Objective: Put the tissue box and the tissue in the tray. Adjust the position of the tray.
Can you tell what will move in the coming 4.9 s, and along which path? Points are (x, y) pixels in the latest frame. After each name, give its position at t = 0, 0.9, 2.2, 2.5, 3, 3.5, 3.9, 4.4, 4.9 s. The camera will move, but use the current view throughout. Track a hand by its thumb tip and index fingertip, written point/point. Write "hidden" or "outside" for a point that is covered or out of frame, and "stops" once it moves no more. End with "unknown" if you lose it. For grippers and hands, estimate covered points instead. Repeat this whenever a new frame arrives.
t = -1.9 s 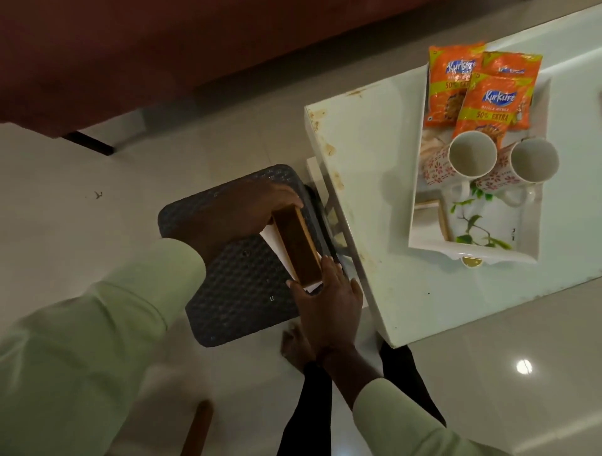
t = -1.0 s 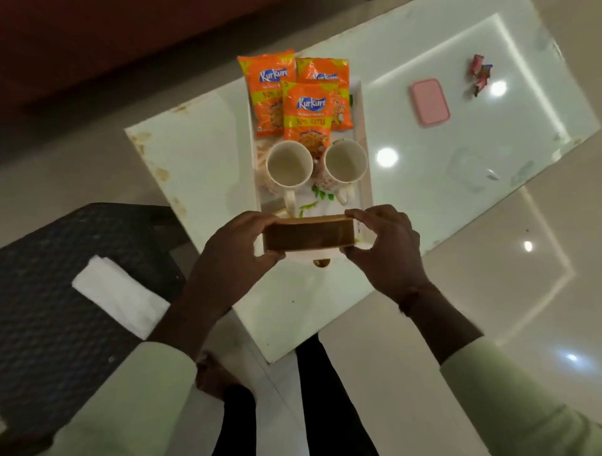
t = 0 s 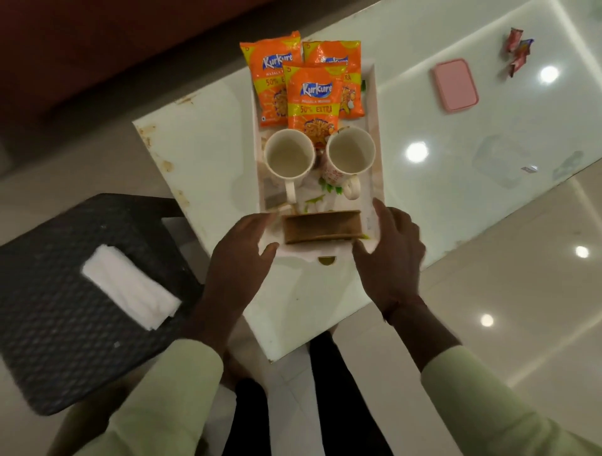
folded white tissue: (131, 287) (135, 287) (334, 219) (332, 222) stops
left hand: (274, 245)/(270, 216) (115, 271)/(111, 241) (286, 223)/(290, 213) (283, 228)/(288, 218) (281, 231)/(283, 219) (296, 254)/(261, 211) (316, 303)/(267, 237) (331, 243)/(271, 198) (347, 239)/(296, 264)
right hand: (355, 241)/(376, 201) (138, 311)/(164, 295) (375, 221)/(374, 211) (370, 222)/(367, 211) (370, 229)/(364, 211) (387, 245)/(422, 188) (429, 243)/(470, 166) (447, 166)/(462, 90) (412, 28)/outside

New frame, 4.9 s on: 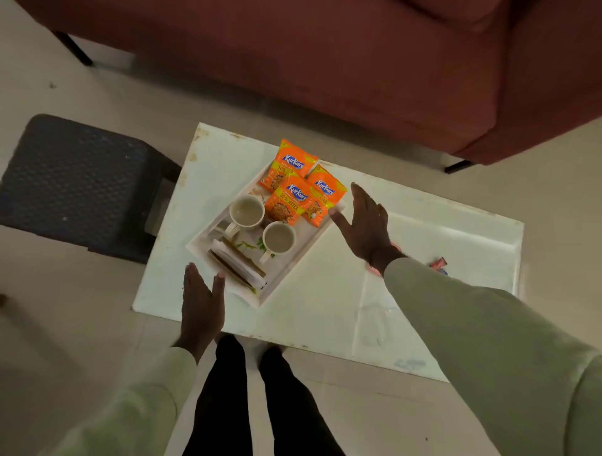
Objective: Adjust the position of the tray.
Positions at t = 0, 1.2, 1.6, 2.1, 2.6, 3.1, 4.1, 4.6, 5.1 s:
wooden tissue holder: (237, 263) (237, 263) (237, 263) (236, 262) (220, 241) (222, 215) (228, 208) stops
folded white tissue: (237, 262) (237, 262) (237, 262) (236, 262) (221, 241) (222, 215) (228, 207) (228, 207) (225, 216)
white serving tray: (268, 229) (268, 229) (265, 229) (267, 231) (266, 222) (275, 217) stops
left hand: (222, 275)/(191, 265) (216, 278)/(221, 277) (218, 284)/(221, 280) (211, 280)/(215, 278) (191, 248)/(195, 245) (193, 209)/(198, 208) (201, 196)/(206, 196) (204, 195)/(208, 196) (200, 214)/(189, 200)
right hand: (333, 210)/(355, 186) (341, 155)/(332, 174) (322, 170)/(323, 178) (321, 178)/(323, 182) (337, 196)/(333, 199) (351, 220)/(343, 220) (346, 238)/(341, 239) (347, 237)/(341, 238) (343, 245)/(358, 251)

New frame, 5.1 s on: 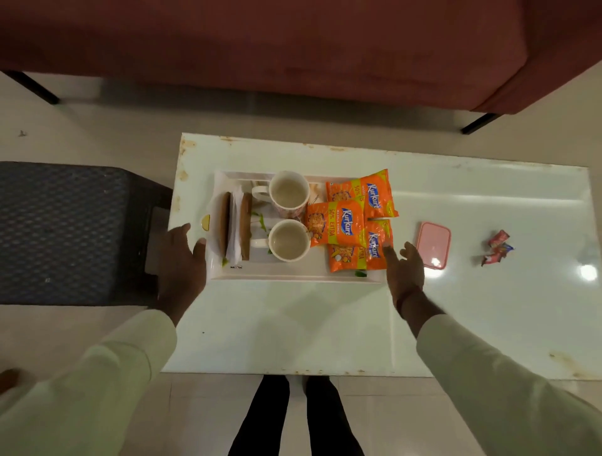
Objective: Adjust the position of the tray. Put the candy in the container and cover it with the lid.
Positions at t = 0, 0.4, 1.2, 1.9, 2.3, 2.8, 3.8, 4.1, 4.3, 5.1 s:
bunch of wrapped candies: (498, 247) (498, 247) (498, 247) (498, 247) (494, 250) (485, 267) (467, 320) (458, 318) stops
clear plastic container: (441, 328) (441, 328) (441, 328) (441, 328) (441, 328) (454, 326) (454, 331) (455, 328) (453, 325) (443, 316)
left hand: (204, 240)/(188, 226) (280, 283)/(262, 242) (473, 323)/(444, 276) (499, 352)/(453, 291) (489, 373)/(453, 307) (488, 361)/(452, 304) (473, 357)/(452, 298) (469, 356)/(449, 296) (463, 355)/(445, 296) (441, 344)/(426, 287)
right hand: (384, 242)/(402, 244) (389, 285)/(426, 252) (524, 322)/(551, 274) (502, 279)/(529, 236) (485, 265)/(491, 233) (487, 273)/(482, 265) (471, 350)/(457, 333) (471, 319)/(465, 300) (455, 283)/(455, 257) (426, 267)/(421, 239)

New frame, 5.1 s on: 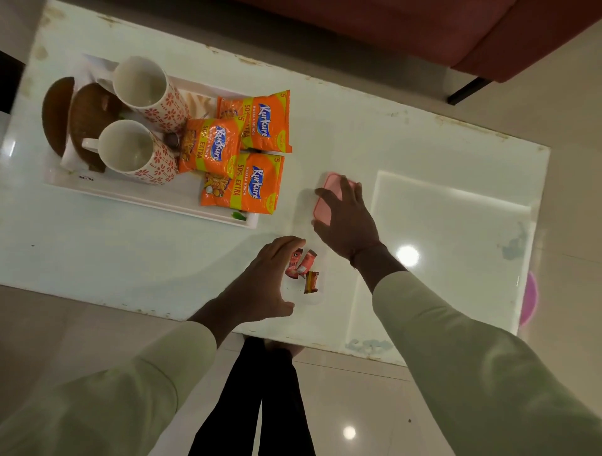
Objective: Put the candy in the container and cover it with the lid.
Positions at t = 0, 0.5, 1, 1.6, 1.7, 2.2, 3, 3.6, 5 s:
pink lid: (336, 197) (352, 201) (319, 249) (303, 272) (303, 271) (304, 273) (301, 272) (303, 274) (314, 212)
clear plastic container: (304, 275) (300, 278) (300, 278) (300, 278) (300, 278) (300, 278) (302, 277) (304, 281) (317, 217)
left hand: (301, 307)/(302, 242) (310, 290)/(291, 228) (293, 254)/(293, 244) (281, 262)/(279, 251) (281, 261)/(279, 252) (283, 261)/(280, 257) (287, 243)/(283, 241) (287, 293)/(279, 289) (295, 208)/(290, 206)
right hand: (315, 221)/(320, 189) (363, 209)/(362, 194) (331, 259)/(341, 249) (324, 282)/(323, 276) (325, 281)/(323, 275) (323, 277)/(328, 273) (323, 250)/(316, 251) (319, 294)/(321, 294) (328, 215)/(329, 221)

